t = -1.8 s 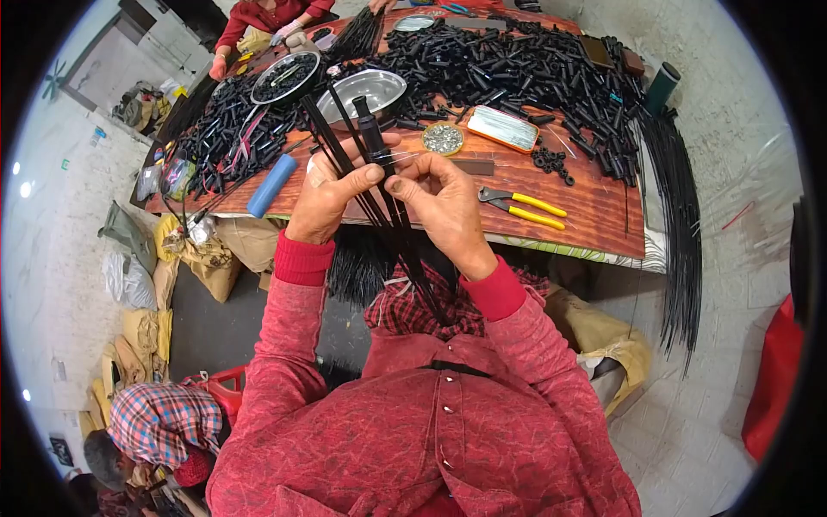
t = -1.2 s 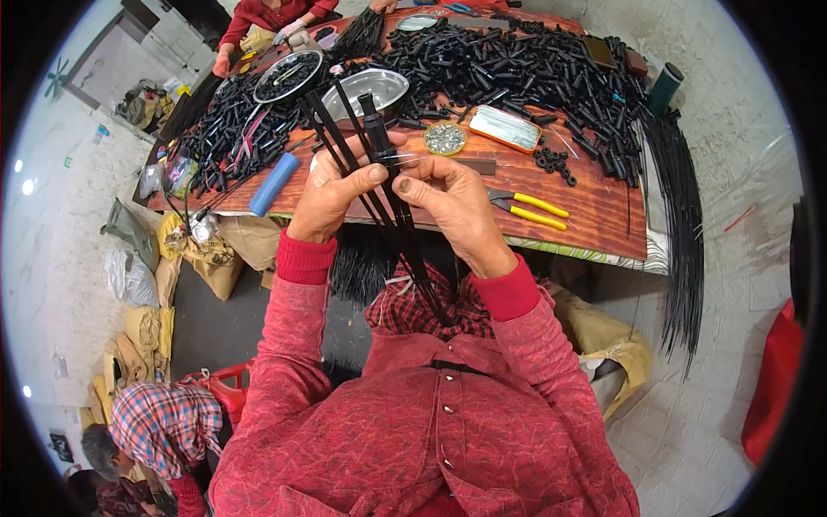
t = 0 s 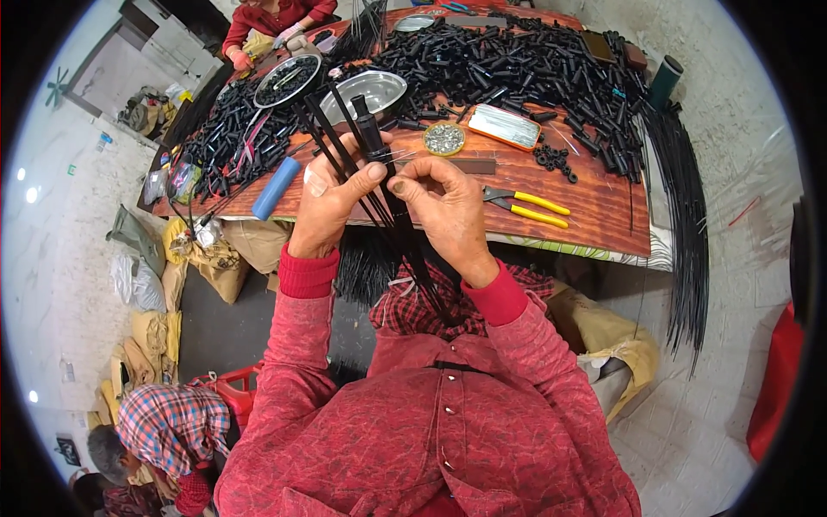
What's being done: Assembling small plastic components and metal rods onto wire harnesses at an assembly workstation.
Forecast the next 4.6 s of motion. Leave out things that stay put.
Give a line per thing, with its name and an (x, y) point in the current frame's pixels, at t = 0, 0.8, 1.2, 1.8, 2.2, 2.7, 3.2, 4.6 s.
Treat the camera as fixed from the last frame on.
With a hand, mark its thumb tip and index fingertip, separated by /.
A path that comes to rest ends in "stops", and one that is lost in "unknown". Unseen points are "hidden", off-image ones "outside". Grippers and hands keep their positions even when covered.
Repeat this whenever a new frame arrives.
black rod bundle with plastic hub: (386, 207) (386, 217) (383, 220) (375, 224) (375, 218) (387, 209) (390, 207) (395, 210)
left hand: (384, 167)/(382, 136) (388, 183)/(384, 147) (389, 186)/(381, 145) (367, 201)/(372, 151) (377, 205)/(377, 161) (388, 181)/(386, 149) (403, 182)/(402, 151) (405, 181)/(401, 156)
right hand: (396, 182)/(404, 179) (392, 193)/(402, 185) (390, 198)/(399, 188) (388, 190)/(374, 193) (387, 198)/(377, 209) (413, 190)/(416, 171) (417, 187)/(422, 170) (539, 229)/(550, 207)

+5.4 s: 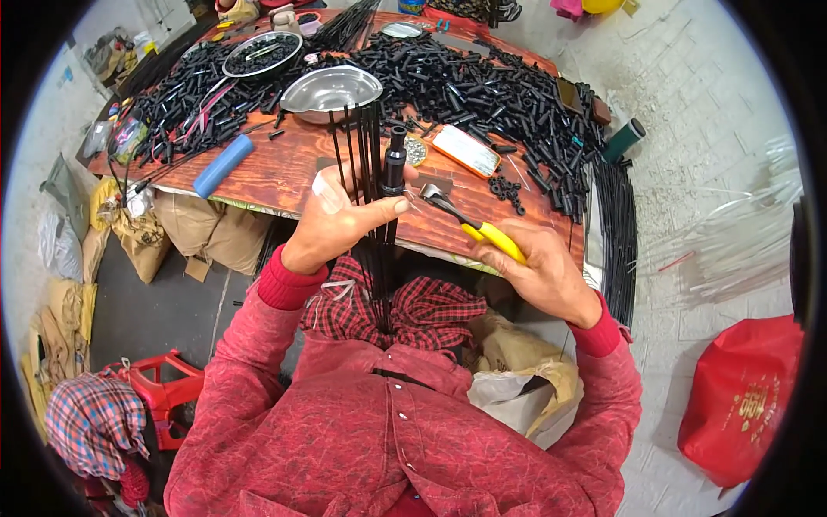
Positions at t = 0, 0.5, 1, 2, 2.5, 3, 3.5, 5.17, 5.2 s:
black rod bundle with plastic hub: (380, 222) (383, 227) (381, 226) (375, 230) (373, 230) (373, 228) (376, 229) (361, 232) (361, 232)
yellow-handled cutting pliers: (476, 227) (479, 213) (483, 219) (468, 232) (464, 237) (461, 237) (463, 240) (434, 259) (434, 262)
left hand: (408, 204)/(409, 175) (412, 206)/(416, 180) (411, 211)/(417, 181) (402, 213)/(407, 187) (399, 216)/(406, 189) (396, 210)/(404, 187) (400, 212)/(408, 185) (375, 225)/(384, 186) (374, 226)/(384, 187)
right hand: (486, 254)/(483, 250) (513, 243)/(494, 210) (500, 243)/(512, 217) (488, 273)/(504, 216) (486, 282)/(496, 260) (497, 251)/(492, 275) (480, 255)/(484, 234) (443, 269)/(436, 297) (445, 268)/(438, 304)

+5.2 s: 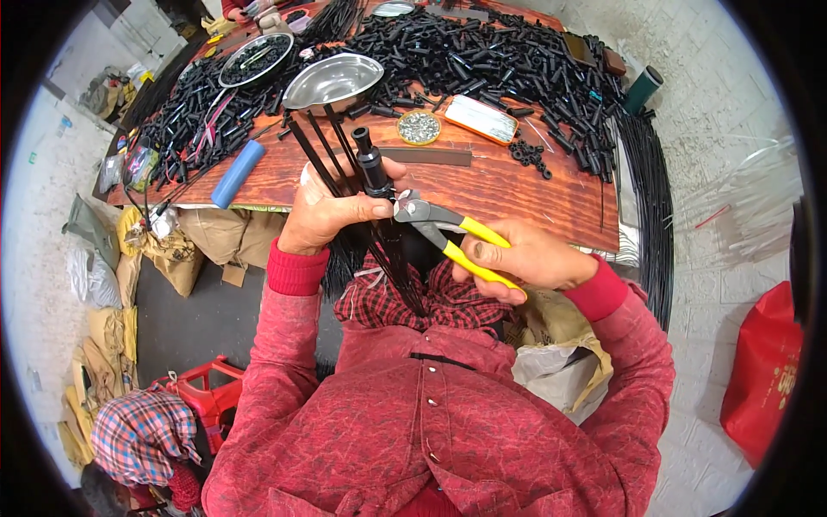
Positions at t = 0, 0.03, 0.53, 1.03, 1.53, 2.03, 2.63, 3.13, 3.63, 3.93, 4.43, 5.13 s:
black rod bundle with plastic hub: (376, 220) (376, 220) (390, 208) (385, 205) (389, 206) (385, 219) (382, 214) (385, 211) (390, 212) (392, 215) (381, 217) (381, 209)
yellow-handled cutting pliers: (456, 238) (456, 241) (469, 227) (461, 220) (471, 214) (466, 234) (470, 227) (469, 222) (475, 222) (480, 223) (449, 249) (467, 223)
left hand: (389, 210)/(394, 169) (388, 212)/(394, 169) (408, 210)/(411, 155) (395, 198)/(405, 155) (409, 202)/(411, 161) (408, 222)/(414, 179) (401, 203)/(408, 174) (407, 200)/(412, 172) (413, 203)/(419, 174) (414, 207)/(422, 178) (394, 210)/(407, 181) (395, 192)/(407, 161)
right hand: (466, 247)/(464, 277) (468, 246)/(466, 284) (480, 280)/(476, 255) (472, 271)/(475, 214) (499, 257)/(497, 195) (509, 212)/(473, 269) (490, 254)/(492, 236) (484, 254)/(488, 207) (490, 242)/(470, 235) (491, 233)/(483, 243) (451, 251)/(443, 268) (472, 234)/(463, 246)

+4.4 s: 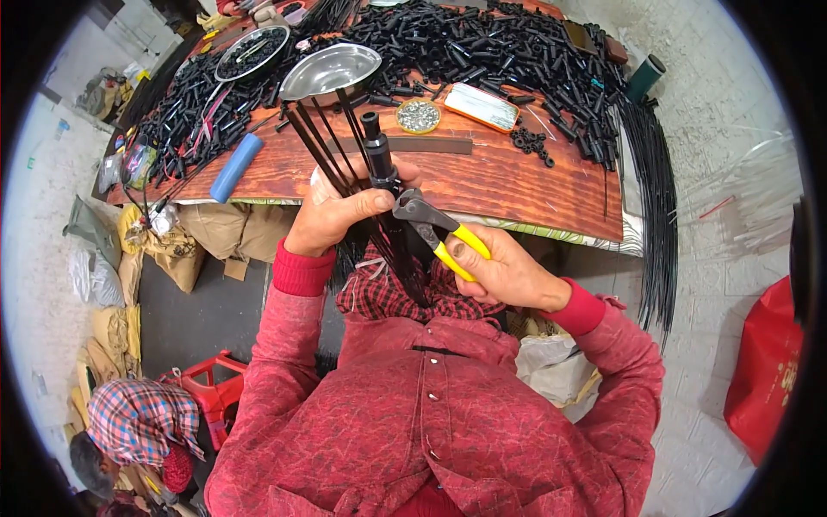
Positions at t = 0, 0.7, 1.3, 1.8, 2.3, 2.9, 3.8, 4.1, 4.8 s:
black rod bundle with plastic hub: (377, 209) (378, 201) (378, 194) (388, 196) (393, 201) (390, 195) (380, 191) stops
yellow-handled cutting pliers: (448, 240) (466, 214) (475, 202) (481, 197) (483, 203) (473, 203) (469, 209) (464, 210) (552, 138)
left hand: (391, 201)/(404, 171) (391, 183)/(404, 151) (393, 175)/(404, 151) (403, 182)/(419, 157) (407, 185)/(419, 164) (400, 173)/(413, 148) (385, 159)/(403, 146) (378, 156)/(399, 146) (377, 153)/(394, 146)
right hand: (451, 242)/(443, 260) (471, 225)/(463, 237) (479, 212)/(468, 222) (488, 210)/(484, 227) (488, 218)/(487, 234) (476, 217)/(473, 232) (476, 224)/(463, 232) (470, 226)/(456, 231) (539, 150)/(548, 157)

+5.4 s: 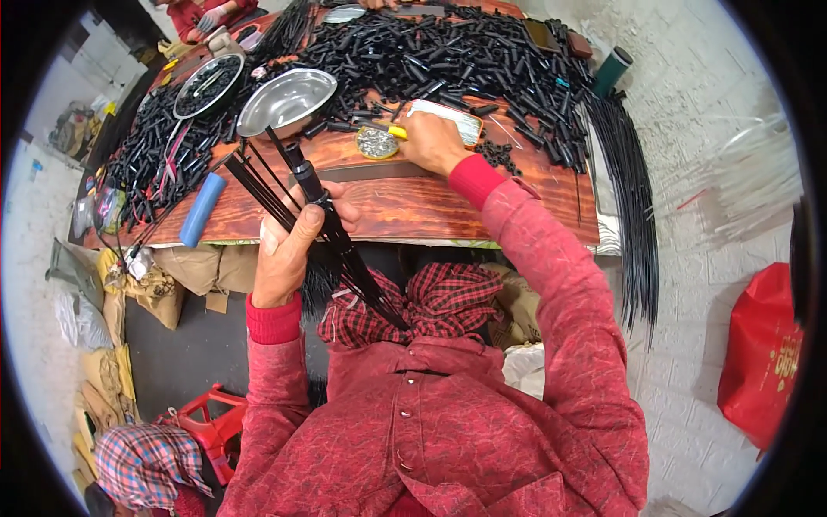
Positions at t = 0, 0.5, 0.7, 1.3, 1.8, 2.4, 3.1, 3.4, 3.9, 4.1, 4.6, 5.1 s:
black rod bundle with plastic hub: (324, 233) (307, 237) (311, 236) (334, 235) (334, 239) (336, 242) (330, 243) (329, 243) (335, 242) stops
yellow-handled cutting pliers: (402, 133) (379, 132) (387, 123) (400, 157) (396, 173) (403, 176) (392, 206) (395, 202) (397, 173) stops
left hand: (317, 204)/(335, 189) (303, 210)/(323, 193) (307, 206)/(327, 190) (337, 197)/(355, 178) (348, 207)/(351, 185) (355, 220)/(348, 190) (349, 211)/(340, 189) (351, 213)/(345, 182) (359, 218)/(359, 177) (358, 217)/(358, 177) (361, 217)/(362, 178) (365, 218)/(365, 176)
right hand: (404, 140)/(406, 133) (388, 137)/(393, 132) (386, 133)/(394, 129) (374, 174)/(372, 188) (367, 197)/(367, 207) (363, 209)/(371, 201) (372, 211)/(372, 196) (368, 206)/(366, 198) (367, 193)/(360, 199) (368, 193)/(361, 200) (365, 197)/(362, 198) (370, 197)/(369, 197)

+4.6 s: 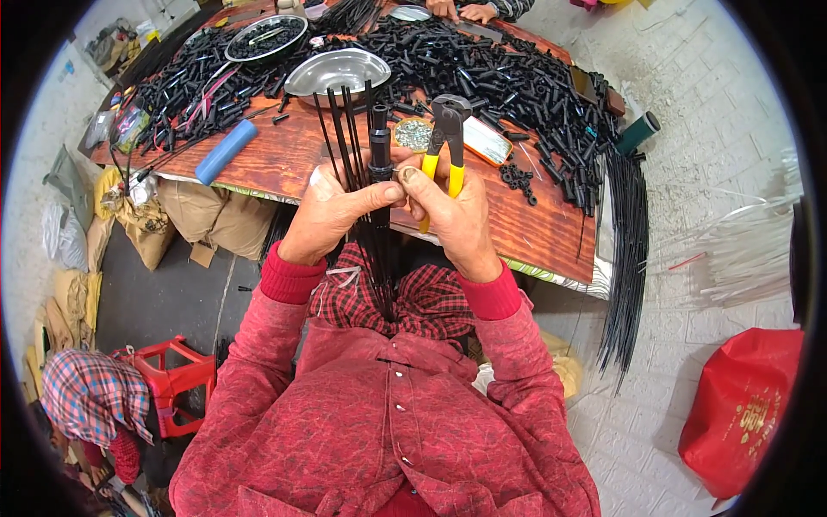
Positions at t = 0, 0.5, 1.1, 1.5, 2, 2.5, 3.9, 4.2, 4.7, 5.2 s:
black rod bundle with plastic hub: (370, 206) (370, 208) (366, 205) (366, 203) (370, 204) (373, 202) (385, 199) (377, 199) (365, 201) (375, 202)
yellow-handled cutting pliers: (443, 162) (440, 160) (455, 214) (451, 212) (447, 216) (452, 207) (457, 201) (446, 199) (458, 194) (460, 199)
left hand: (399, 188)/(406, 156) (401, 190)/(409, 155) (382, 180)/(402, 155) (381, 179)/(396, 167) (384, 181)/(398, 167) (392, 179)/(403, 169) (402, 176)/(408, 181) (394, 172)/(403, 174) (362, 155)/(402, 154) (380, 165)/(405, 172)
right hand: (405, 173)/(400, 175) (410, 174)/(406, 175) (442, 223)/(434, 228) (438, 222)/(431, 225) (436, 224)/(424, 225) (439, 218)/(446, 229) (439, 207)/(456, 210) (430, 199)/(447, 198) (441, 199)/(441, 207) (445, 209)/(461, 209)

